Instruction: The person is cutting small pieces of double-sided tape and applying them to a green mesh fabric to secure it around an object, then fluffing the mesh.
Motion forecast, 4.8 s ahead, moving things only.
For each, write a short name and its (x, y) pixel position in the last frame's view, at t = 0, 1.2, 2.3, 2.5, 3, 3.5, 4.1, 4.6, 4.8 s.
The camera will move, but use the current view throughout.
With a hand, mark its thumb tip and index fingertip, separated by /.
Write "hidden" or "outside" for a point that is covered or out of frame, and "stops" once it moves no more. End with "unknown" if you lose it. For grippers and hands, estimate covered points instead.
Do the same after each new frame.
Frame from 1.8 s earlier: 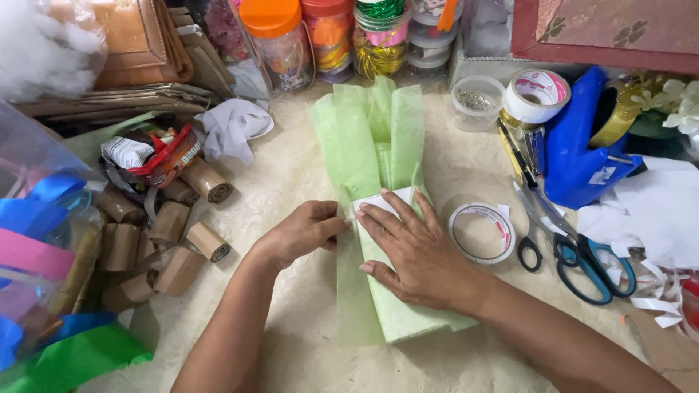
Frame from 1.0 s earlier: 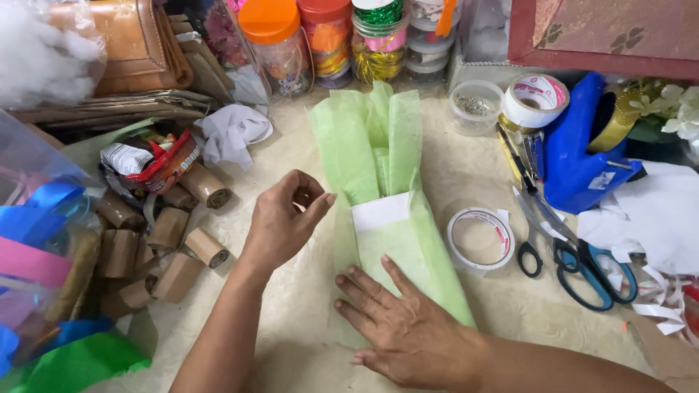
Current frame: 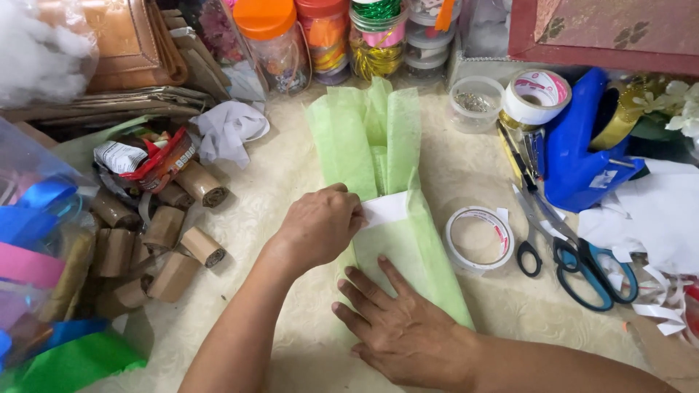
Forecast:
left hand: (357, 216)/(350, 226) (352, 218)/(336, 231) (337, 225)/(340, 239) (344, 222)/(347, 237) (338, 229)/(344, 238) (349, 224)/(350, 234) (343, 223)/(344, 231) (368, 220)/(344, 215) (364, 221)/(349, 222)

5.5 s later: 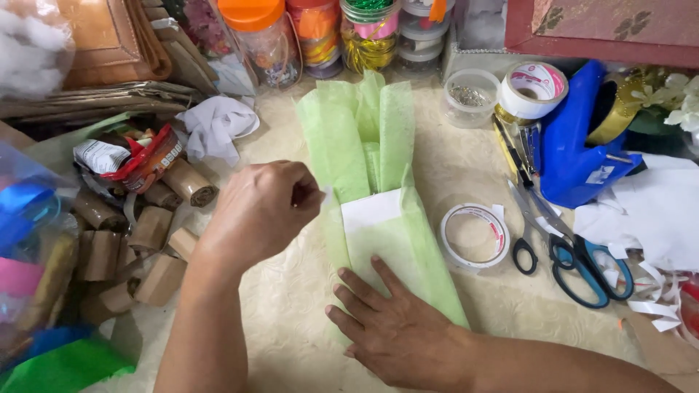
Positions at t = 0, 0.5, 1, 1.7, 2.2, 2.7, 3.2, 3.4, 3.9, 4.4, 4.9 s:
box wrapped in green mesh fabric: (378, 207) (373, 208) (376, 210) (379, 211) (380, 211) (379, 210) (379, 211) (377, 210) (375, 181) (375, 75) (355, 72)
small white piece of tape backing: (325, 196) (425, 217) (534, 240) stops
left hand: (317, 201)/(309, 208) (551, 263)/(609, 233) (309, 220)/(315, 208) (351, 243)/(346, 212) (359, 246)/(352, 210) (360, 245)/(351, 211) (361, 243)/(351, 210) (354, 241)/(317, 214) (356, 225)/(320, 182) (370, 145)/(338, 80) (349, 125)/(317, 74)
right hand: (346, 354)/(329, 308) (349, 352)/(335, 301) (346, 366)/(326, 313) (436, 226)/(442, 234) (429, 229)/(436, 232) (430, 227)/(404, 202) (421, 231)/(405, 207) (418, 220)/(411, 197) (411, 213)/(419, 179) (450, 169)/(450, 139) (477, 162)/(471, 121)

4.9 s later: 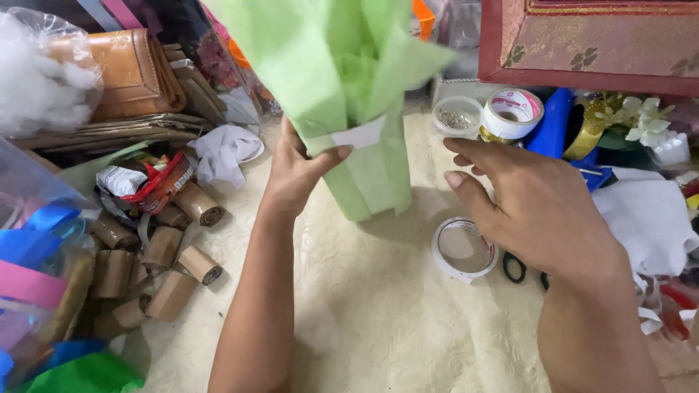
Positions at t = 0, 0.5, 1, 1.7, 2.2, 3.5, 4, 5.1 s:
box wrapped in green mesh fabric: (349, 104) (318, 96) (320, 95) (376, 99) (407, 125) (452, 146) (419, 115) (386, 159)
left hand: (344, 149)/(316, 105) (307, 127)/(309, 103) (329, 132)/(317, 102) (379, 168)/(331, 119) (386, 173)/(368, 146) (376, 169)/(361, 125) (356, 124)/(362, 107) (300, 117)/(327, 91)
right hand: (458, 179)/(451, 144) (408, 177)/(411, 113) (397, 181)/(410, 103) (451, 178)/(439, 135) (395, 273)/(348, 196) (384, 222)/(360, 180) (400, 230)/(412, 202) (412, 199)/(437, 141)

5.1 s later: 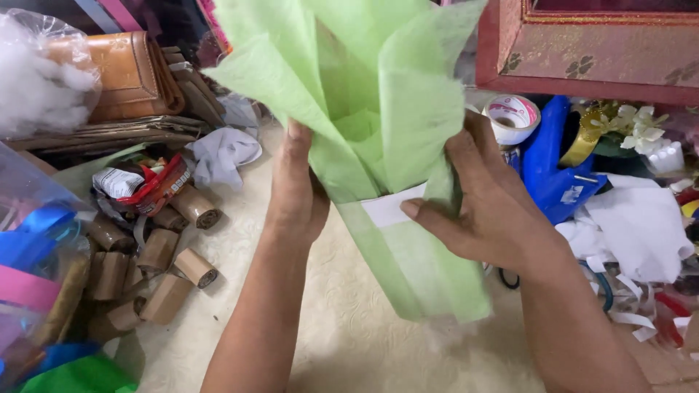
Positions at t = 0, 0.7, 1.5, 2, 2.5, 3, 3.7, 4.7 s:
box wrapped in green mesh fabric: (382, 164) (378, 133) (432, 165) (404, 255) (387, 254) (384, 257) (368, 241) (408, 149)
left hand: (298, 122)/(325, 96) (362, 180)/(370, 166) (361, 174)/(352, 133) (348, 240)/(359, 229) (337, 253)/(362, 247) (333, 240)/(350, 220) (296, 208)/(293, 176) (329, 176)/(314, 118)
right hand: (409, 204)/(434, 146) (404, 200)/(456, 98) (444, 205)/(460, 164) (454, 233)/(461, 201) (453, 264)/(450, 236) (446, 283)/(431, 253) (433, 275)/(429, 235) (633, 201)/(685, 88)

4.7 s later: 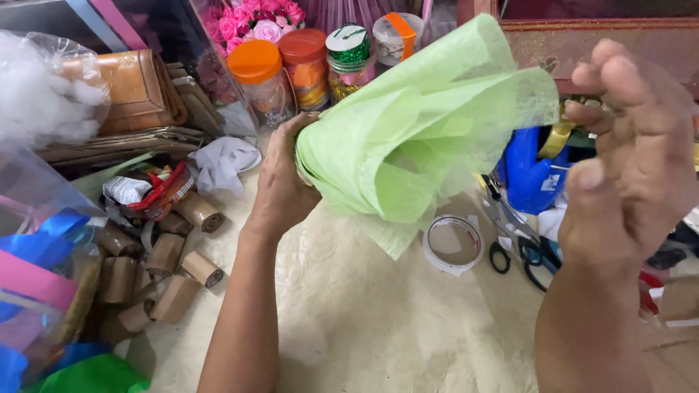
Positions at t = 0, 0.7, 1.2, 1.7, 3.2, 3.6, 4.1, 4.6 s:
box wrapped in green mesh fabric: (399, 142) (373, 160) (381, 235) (373, 249) (373, 249) (358, 222) (348, 207) (343, 201)
left hand: (328, 173)/(312, 119) (314, 154)/(306, 133) (336, 225)/(345, 209) (302, 258)/(337, 238) (326, 250)/(304, 222) (328, 215)/(299, 189) (319, 202)/(296, 181) (355, 250)/(326, 196)
right hand: (583, 164)/(616, 71) (538, 186)/(504, 199) (434, 328)/(415, 253) (439, 336)/(412, 289) (435, 254)/(420, 209) (366, 212)/(363, 170) (363, 195)/(358, 161) (381, 298)/(355, 228)

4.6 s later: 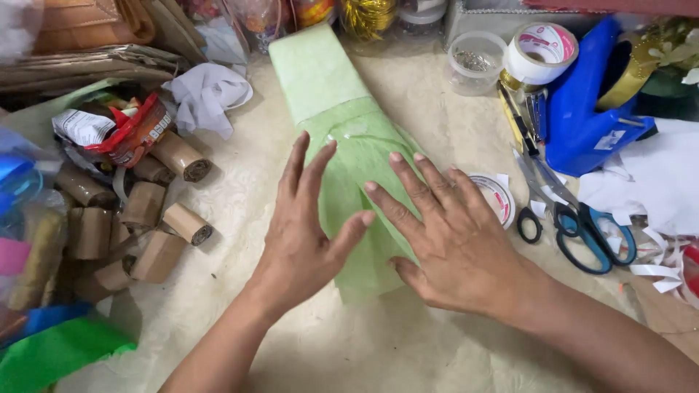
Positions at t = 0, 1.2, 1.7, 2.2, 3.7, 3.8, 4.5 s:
thin white double-sided tape roll: (491, 201) hidden hidden hidden (472, 189) (473, 188) (473, 175)
left hand: (368, 215)/(334, 145) (333, 229)/(337, 181) (315, 214)/(322, 176) (332, 222)/(340, 188) (365, 249)/(373, 226) (376, 260)/(384, 237) (407, 318)/(397, 252)
right hand: (393, 265)/(368, 187) (405, 292)/(388, 200) (446, 198)/(413, 181) (446, 215)/(426, 181) (474, 210)/(485, 205) (480, 206)/(489, 201) (478, 192)/(491, 193)

